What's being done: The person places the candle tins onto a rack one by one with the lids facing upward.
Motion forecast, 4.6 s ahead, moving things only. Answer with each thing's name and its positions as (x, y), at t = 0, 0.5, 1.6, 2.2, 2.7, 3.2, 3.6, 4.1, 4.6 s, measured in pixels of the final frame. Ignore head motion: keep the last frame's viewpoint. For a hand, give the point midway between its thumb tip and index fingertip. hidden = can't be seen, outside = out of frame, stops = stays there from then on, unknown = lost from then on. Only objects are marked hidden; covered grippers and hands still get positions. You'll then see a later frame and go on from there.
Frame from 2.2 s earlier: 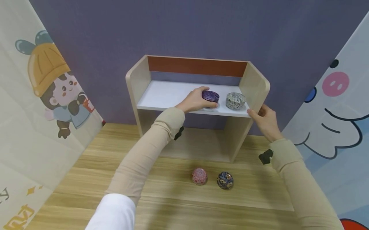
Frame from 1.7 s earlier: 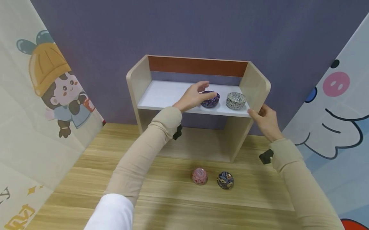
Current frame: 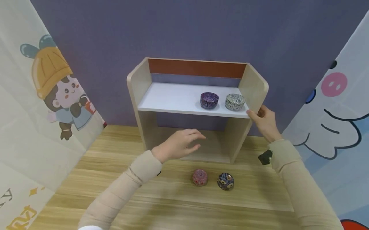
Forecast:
pink candle tin with red hearts: (200, 178) (200, 178) hidden hidden hidden hidden hidden (203, 164) (197, 153)
left hand: (204, 143) (203, 161) (205, 181) (206, 181) (205, 181) (207, 180) (207, 170) (204, 164) (202, 154)

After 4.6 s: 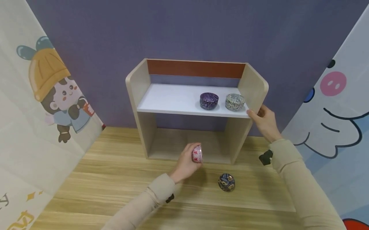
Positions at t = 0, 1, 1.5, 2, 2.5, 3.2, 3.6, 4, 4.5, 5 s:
pink candle tin with red hearts: (197, 154) (196, 155) (194, 156) (192, 161) (190, 161) (187, 154) (185, 149) (184, 140) (181, 126) (180, 113)
left hand: (203, 155) (201, 155) (199, 157) (200, 163) (198, 163) (195, 155) (193, 150) (192, 141) (190, 126) (188, 112)

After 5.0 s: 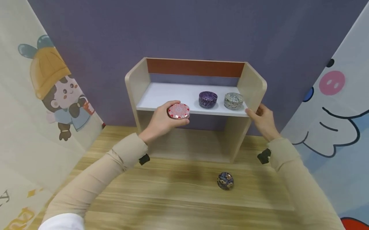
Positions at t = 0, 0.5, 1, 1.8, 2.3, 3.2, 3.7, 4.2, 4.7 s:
pink candle tin with red hearts: (179, 112) (177, 103) (181, 97) stops
left hand: (186, 111) (184, 102) (188, 95) stops

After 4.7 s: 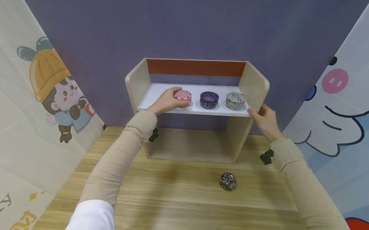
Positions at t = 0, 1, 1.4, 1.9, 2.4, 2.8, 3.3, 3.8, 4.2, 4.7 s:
left hand: (187, 95) (182, 74) (189, 91) (200, 127) (212, 152) (224, 173) (234, 189) stops

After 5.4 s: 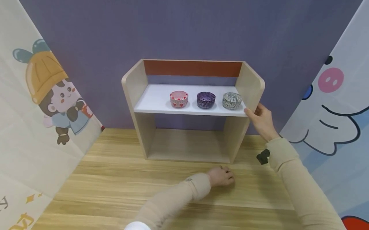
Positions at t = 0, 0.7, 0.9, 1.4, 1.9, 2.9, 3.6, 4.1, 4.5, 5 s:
dark blue and gold patterned candle tin: hidden (225, 170) (225, 167) (217, 162) (210, 161) (205, 163) (204, 164) (201, 165) (198, 164) (179, 159)
left hand: (230, 181) (227, 167) (228, 164) (221, 162) (218, 162) (211, 165) (211, 166) (208, 167) (204, 166) (186, 161)

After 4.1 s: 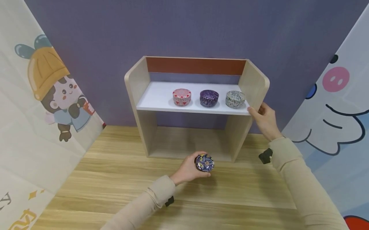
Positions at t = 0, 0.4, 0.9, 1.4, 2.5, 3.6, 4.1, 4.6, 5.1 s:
dark blue and gold patterned candle tin: (204, 164) (200, 162) (182, 157) (169, 146) (148, 113) (151, 93) (155, 94) stops
left hand: (211, 165) (206, 165) (189, 159) (175, 147) (154, 111) (154, 90) (157, 91) stops

